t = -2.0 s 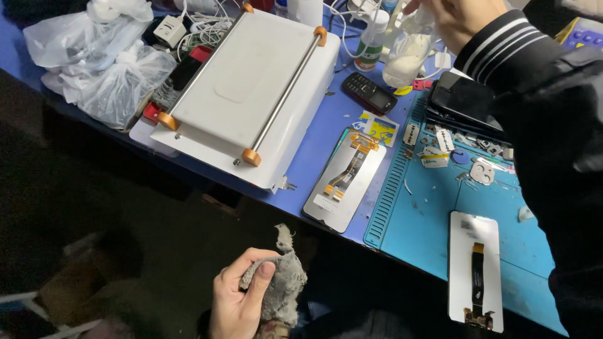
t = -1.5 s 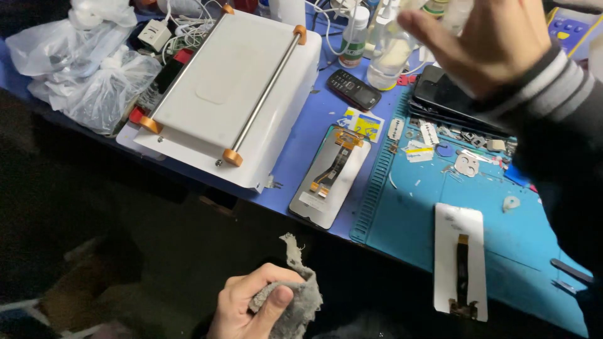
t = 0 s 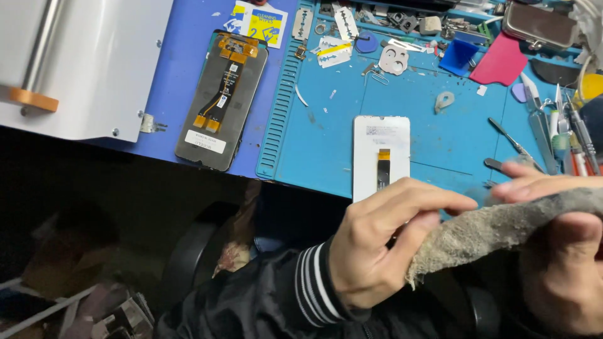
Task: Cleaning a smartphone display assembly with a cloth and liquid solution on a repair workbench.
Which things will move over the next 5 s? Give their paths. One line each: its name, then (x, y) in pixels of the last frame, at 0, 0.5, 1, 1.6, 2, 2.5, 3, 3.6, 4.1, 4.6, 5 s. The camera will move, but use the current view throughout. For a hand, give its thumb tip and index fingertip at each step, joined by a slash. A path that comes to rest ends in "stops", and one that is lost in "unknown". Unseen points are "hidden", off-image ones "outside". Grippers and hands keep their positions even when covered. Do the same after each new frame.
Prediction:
gray cleaning cloth: (504, 226) (538, 203) (499, 172) (398, 157) (396, 154) (391, 159) (397, 156) (372, 150) (373, 151) (381, 153) (375, 144)
white-backed phone display assembly: (382, 165) (382, 165) (382, 165) (359, 157) (354, 149) (356, 147) (357, 149) (355, 152) (356, 155) stops
left hand: (432, 214)/(467, 205) (402, 207)/(393, 172) (402, 217)/(378, 185) (381, 220)/(400, 193) (379, 190)/(397, 181) (379, 188)/(398, 182) (381, 189)/(398, 184) stops
right hand: (585, 220)/(521, 201) (506, 199)/(504, 189) (477, 179)/(476, 156) (423, 176)/(393, 162) (414, 168)/(397, 159) (409, 170)/(393, 161) (429, 172)/(397, 159) (393, 168)/(385, 160) (394, 167)/(386, 160) (404, 159)/(397, 155) (400, 156)/(391, 152)

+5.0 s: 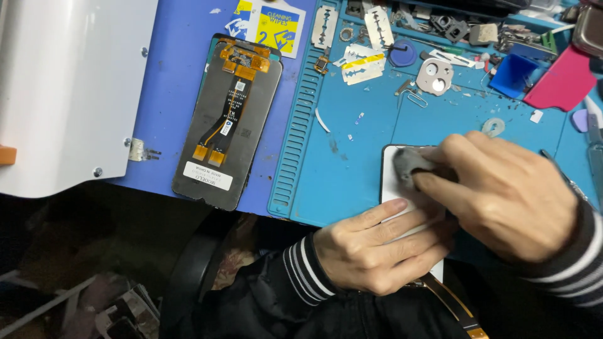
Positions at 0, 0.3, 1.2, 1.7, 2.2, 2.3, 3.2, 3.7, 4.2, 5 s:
gray cleaning cloth: (415, 166) (420, 177) (426, 180) (450, 179) (453, 170) (436, 172) (421, 164) (412, 157) (412, 156) (432, 156)
right hand: (446, 188)/(433, 178) (455, 188)/(437, 182) (461, 199)/(445, 188) (479, 187)/(455, 181) (487, 191)/(458, 182) (469, 192)/(451, 184) (438, 184)/(428, 178) (438, 172)/(427, 165) (445, 177)/(430, 165) (476, 184)/(437, 164)

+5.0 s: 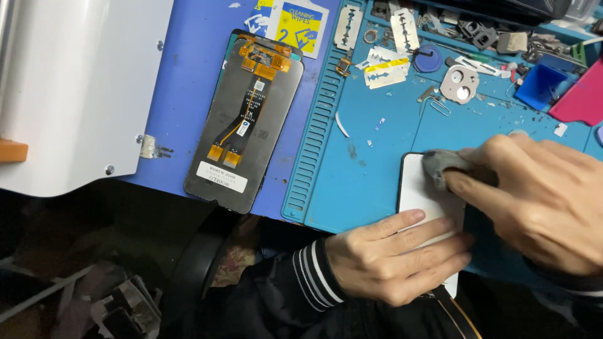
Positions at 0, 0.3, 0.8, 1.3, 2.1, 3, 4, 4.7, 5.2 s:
gray cleaning cloth: (445, 166) (450, 165) (443, 163) (434, 165) (445, 170) (461, 171) (458, 173) (452, 169) (453, 157)
white-backed phone display assembly: (429, 219) (431, 221) (429, 220) (434, 220) (436, 226) (437, 225) (437, 226) (437, 224) (444, 217)
left hand: (446, 265)/(467, 255) (448, 268)/(470, 256) (447, 263)/(466, 255) (449, 263)/(468, 259) (448, 267)/(470, 260) (450, 271)/(471, 263) (449, 270)/(469, 263) (449, 268)/(471, 260) (458, 258)/(480, 254)
right hand: (489, 195)/(450, 174) (496, 196)/(451, 171) (465, 193)/(443, 172) (449, 185)/(436, 175) (473, 191)/(451, 183) (503, 197)/(462, 178) (476, 191)/(456, 180) (468, 190)/(456, 181) (472, 177)/(454, 166)

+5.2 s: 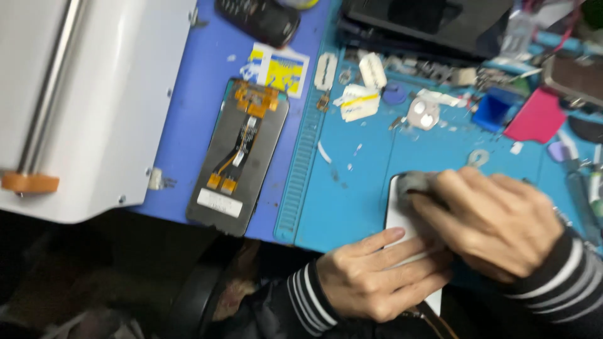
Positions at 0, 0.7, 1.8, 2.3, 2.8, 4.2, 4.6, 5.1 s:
gray cleaning cloth: (416, 186) (419, 185) (412, 188) (411, 200) (409, 214) (501, 208) (490, 219) (516, 257)
white-backed phone display assembly: (414, 239) (412, 228) (413, 249) (400, 251) (398, 251) (400, 252) (352, 247) (409, 247)
left hand: (429, 276)/(451, 271) (424, 271)/(449, 262) (427, 282)/(450, 278) (419, 292)/(439, 281) (416, 287)/(434, 279) outside/(447, 323) (339, 303)/(350, 286) (390, 302)/(402, 290)
right hand: (434, 202)/(419, 194) (423, 199)/(434, 203) (427, 206)/(421, 195) (428, 209)/(418, 209) (418, 223)/(417, 224) (509, 209)/(502, 206) (496, 220)/(490, 203) (526, 313)/(517, 268)

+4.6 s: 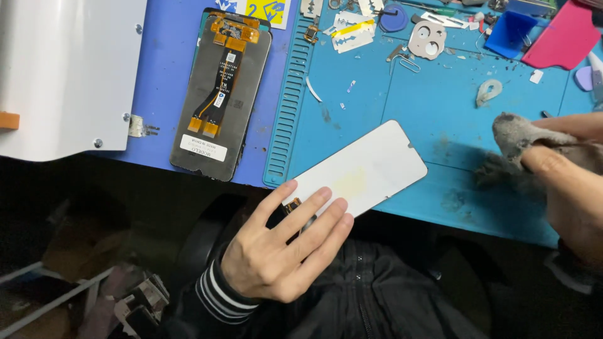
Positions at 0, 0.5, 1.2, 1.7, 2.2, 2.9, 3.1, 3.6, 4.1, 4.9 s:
gray cleaning cloth: (520, 146) (540, 192) (463, 218) (481, 211) (468, 218) (437, 199) (457, 193) (499, 170) (385, 157) (385, 154)
white-backed phone display assembly: (351, 179) (417, 178) (412, 162) (412, 164) (418, 173) (417, 173) (417, 174) (405, 173) (388, 179) (388, 183)
left hand: (336, 238)/(349, 221) (392, 236)/(406, 225) (402, 196)/(403, 157) (401, 198)/(407, 160) (406, 202)/(411, 170) (404, 199)/(413, 175) (400, 199)/(413, 178) (420, 219)/(431, 205) (404, 238)/(417, 220) (399, 233)/(414, 213)
right hand: (528, 147)/(522, 128) (541, 247)/(539, 203) (495, 246)/(477, 226) (496, 231)/(491, 208) (502, 258)/(475, 222) (454, 219)/(441, 216) (477, 229)/(459, 199) (515, 195)/(496, 180) (409, 169)/(411, 175) (395, 177)/(401, 166)

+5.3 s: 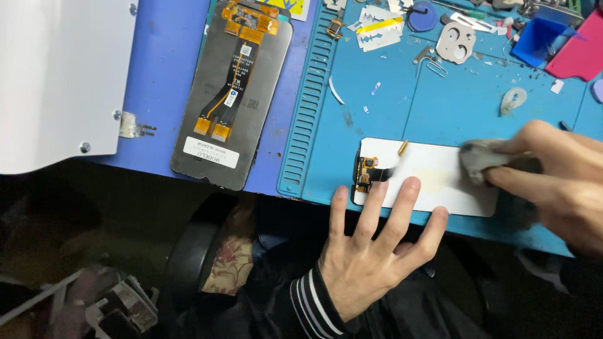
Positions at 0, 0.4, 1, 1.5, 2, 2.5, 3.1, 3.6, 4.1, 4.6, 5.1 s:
gray cleaning cloth: (490, 162) (430, 163) (527, 168) (504, 185) outside outside (595, 212) (543, 245) (549, 245) (548, 242) (534, 233)
white-backed phone display assembly: (426, 178) (425, 177) (435, 180) (437, 182) (527, 190) (475, 187) (502, 217) (519, 122) (515, 122) (527, 122) (522, 124)
left hand: (429, 231)/(439, 209) (421, 229)/(443, 213) (422, 228)/(451, 214) (468, 248)/(491, 223) (520, 248)/(520, 185) (499, 239)/(461, 150) (533, 254)/(530, 183) (578, 181)/(546, 125) (545, 146)/(516, 87) (560, 156)/(526, 106) (560, 152)/(531, 104)
right hand: (515, 170)/(493, 174) (447, 186)/(450, 181) (539, 194)/(529, 176) (525, 209)/(525, 193) (599, 257)/outside outside (562, 230)/(580, 203) (555, 210)/(566, 226) (562, 215)/(564, 217) (537, 216)/(535, 224) (516, 210)/(523, 217)

